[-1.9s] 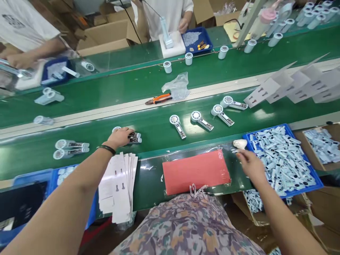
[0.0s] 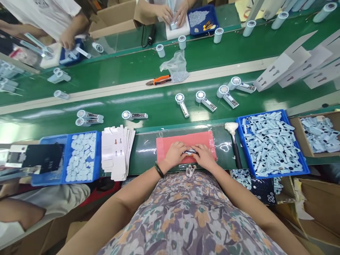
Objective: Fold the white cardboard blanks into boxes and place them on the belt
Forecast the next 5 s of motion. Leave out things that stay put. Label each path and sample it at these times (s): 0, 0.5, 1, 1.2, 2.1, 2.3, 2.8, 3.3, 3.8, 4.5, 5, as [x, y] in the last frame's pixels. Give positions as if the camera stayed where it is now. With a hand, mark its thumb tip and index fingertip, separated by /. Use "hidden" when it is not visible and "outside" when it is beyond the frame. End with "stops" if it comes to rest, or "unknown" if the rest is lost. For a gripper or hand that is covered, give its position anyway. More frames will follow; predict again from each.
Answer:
light blue handheld fan: [188, 152] [188, 148] [188, 142] [190, 142] [197, 94] stops
light blue handheld fan: [134, 115] [134, 115] [134, 115] [134, 115] [143, 112] [144, 112] [189, 145] [188, 146] [187, 146] [188, 147] [188, 148]
small light blue handle cover: hidden hidden hidden hidden [245, 128] [244, 128] [251, 127] [192, 146] [191, 146] [190, 147] [189, 149]
left hand: [188, 152]/[190, 150] [186, 150]/[190, 147] [186, 150]/[188, 149] [182, 149]/[186, 147] [139, 116]/[141, 111] [142, 119]/[144, 114] [185, 146]/[187, 144] [188, 150]/[189, 144] [188, 145]/[190, 146] [187, 148]/[191, 147] [186, 149]/[190, 147]
right hand: [193, 152]/[190, 147] [193, 151]/[189, 146] [192, 150]/[188, 147] [197, 148]/[192, 144] [244, 130]/[242, 128] [245, 131]/[243, 125] [248, 129]/[248, 124] [193, 147]/[192, 146] [195, 147]/[192, 146] [193, 149]/[189, 145] [192, 150]/[189, 144]

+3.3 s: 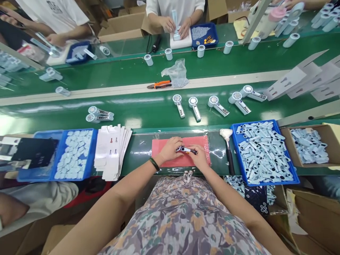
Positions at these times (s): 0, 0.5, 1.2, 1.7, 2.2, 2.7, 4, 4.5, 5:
light blue handheld fan: [182, 149] [182, 149] [183, 150] [183, 151] [183, 149] [176, 103] [182, 102] stops
light blue handheld fan: [100, 112] [100, 112] [100, 112] [100, 112] [100, 112] [100, 112] hidden [119, 111] [128, 108]
small light blue handle cover: hidden hidden hidden hidden hidden [244, 142] [243, 137] [202, 151] [201, 152]
left hand: [183, 153]/[185, 147] [183, 149]/[185, 150] [182, 152]/[186, 151] [181, 153]/[185, 151] [181, 152]/[185, 151] [169, 106]/[173, 105] unknown
right hand: [188, 151]/[187, 149] [190, 151]/[187, 150] [188, 153]/[184, 148] [187, 154]/[184, 148] [187, 154]/[184, 148] [241, 142]/[238, 139] [243, 136]/[242, 133] [205, 152]/[202, 151] [202, 155]/[201, 153]

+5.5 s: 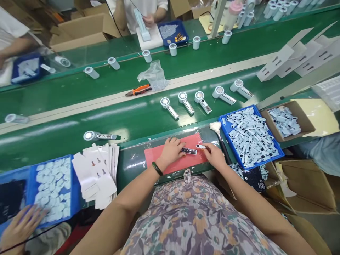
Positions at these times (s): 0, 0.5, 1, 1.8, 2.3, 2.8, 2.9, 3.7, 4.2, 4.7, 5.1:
light blue handheld fan: [183, 149] [181, 150] [182, 154] [183, 153] [155, 109] [161, 107] stops
light blue handheld fan: [101, 136] [101, 136] [101, 136] [101, 136] [101, 136] [111, 128] [111, 128] [180, 150] [182, 149] [182, 152] [166, 139]
small light blue handle cover: [201, 147] [185, 150] [185, 154] [184, 154] hidden hidden hidden hidden hidden hidden hidden
small light blue handle cover: hidden hidden hidden hidden [232, 131] [234, 128] [227, 129] [186, 149] [186, 149] [185, 152] hidden
left hand: [185, 154]/[185, 146] [183, 151]/[184, 149] [183, 157]/[184, 154] [180, 155]/[183, 152] [149, 110]/[154, 106] [111, 137]/[114, 129] [114, 133]/[113, 130] [183, 152]/[185, 142] [183, 149]/[184, 150] [182, 154]/[185, 152] [163, 139]/[168, 137]
right hand: [203, 149]/[201, 146] [187, 152]/[185, 150] [187, 157]/[184, 150] [186, 155]/[183, 149] [233, 135]/[229, 131] [231, 126]/[229, 127] [230, 127]/[226, 129] [191, 149]/[190, 149] [189, 149]/[187, 147] [188, 154]/[184, 149] [206, 148]/[203, 142]

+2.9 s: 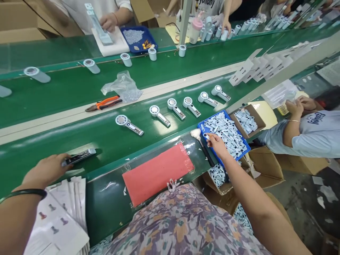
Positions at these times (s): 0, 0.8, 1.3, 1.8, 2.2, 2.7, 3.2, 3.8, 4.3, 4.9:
light blue handheld fan: [69, 161] [166, 164] [167, 163] [167, 166] [148, 155] [125, 122] stops
small light blue handle cover: [207, 136] [171, 163] [171, 162] [170, 166] hidden hidden hidden hidden hidden hidden
small light blue handle cover: hidden hidden hidden hidden hidden [205, 128] [207, 134] [202, 162] [187, 165] [211, 173]
left hand: [75, 164]/[73, 158] [169, 167]/[170, 155] [169, 164]/[170, 163] [168, 168]/[171, 165] [145, 157]/[151, 154] [143, 147]/[149, 142] [185, 159]/[190, 148] [201, 164]/[203, 159] [194, 167]/[185, 166] [218, 176]/[210, 175]
right hand: [209, 134]/[205, 136] [177, 161]/[175, 162] [174, 161]/[172, 160] [174, 167]/[169, 162] [191, 158]/[187, 152] [205, 129]/[203, 127] [206, 134]/[202, 137] [203, 158]/[202, 161] [232, 148]/[227, 149] [237, 178]/[237, 177]

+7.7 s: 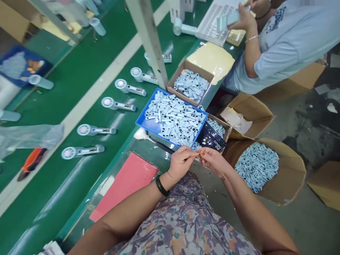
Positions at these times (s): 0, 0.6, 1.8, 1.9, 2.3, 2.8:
small light blue handle cover: [195, 154] [104, 211] [86, 244] [88, 241] [107, 220] [111, 199]
left hand: [195, 154]/[199, 156] [108, 218]/[105, 184] [92, 250]/[85, 211] [95, 247]/[87, 209] [114, 223]/[106, 192] [115, 203]/[103, 178]
right hand: [199, 153]/[197, 154] [102, 213]/[110, 207] [83, 252]/[86, 248] [87, 249]/[90, 245] [107, 223]/[107, 223] [115, 195]/[114, 199]

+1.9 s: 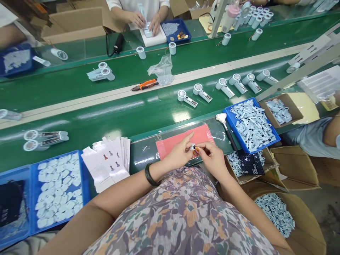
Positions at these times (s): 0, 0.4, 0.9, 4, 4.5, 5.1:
light blue handheld fan: [45, 143] [45, 143] [45, 143] hidden [193, 133] [194, 137]
small light blue handle cover: [192, 147] [203, 145] [217, 135] [183, 130] [207, 126] [196, 136]
left hand: [194, 153]/[194, 131] [205, 150]/[202, 131] [223, 138]/[212, 121] unknown
right hand: [198, 148]/[195, 149] [210, 145]/[206, 146] [225, 134]/[219, 136] [185, 133]/[183, 130] [209, 130]/[208, 128] [200, 136]/[197, 136]

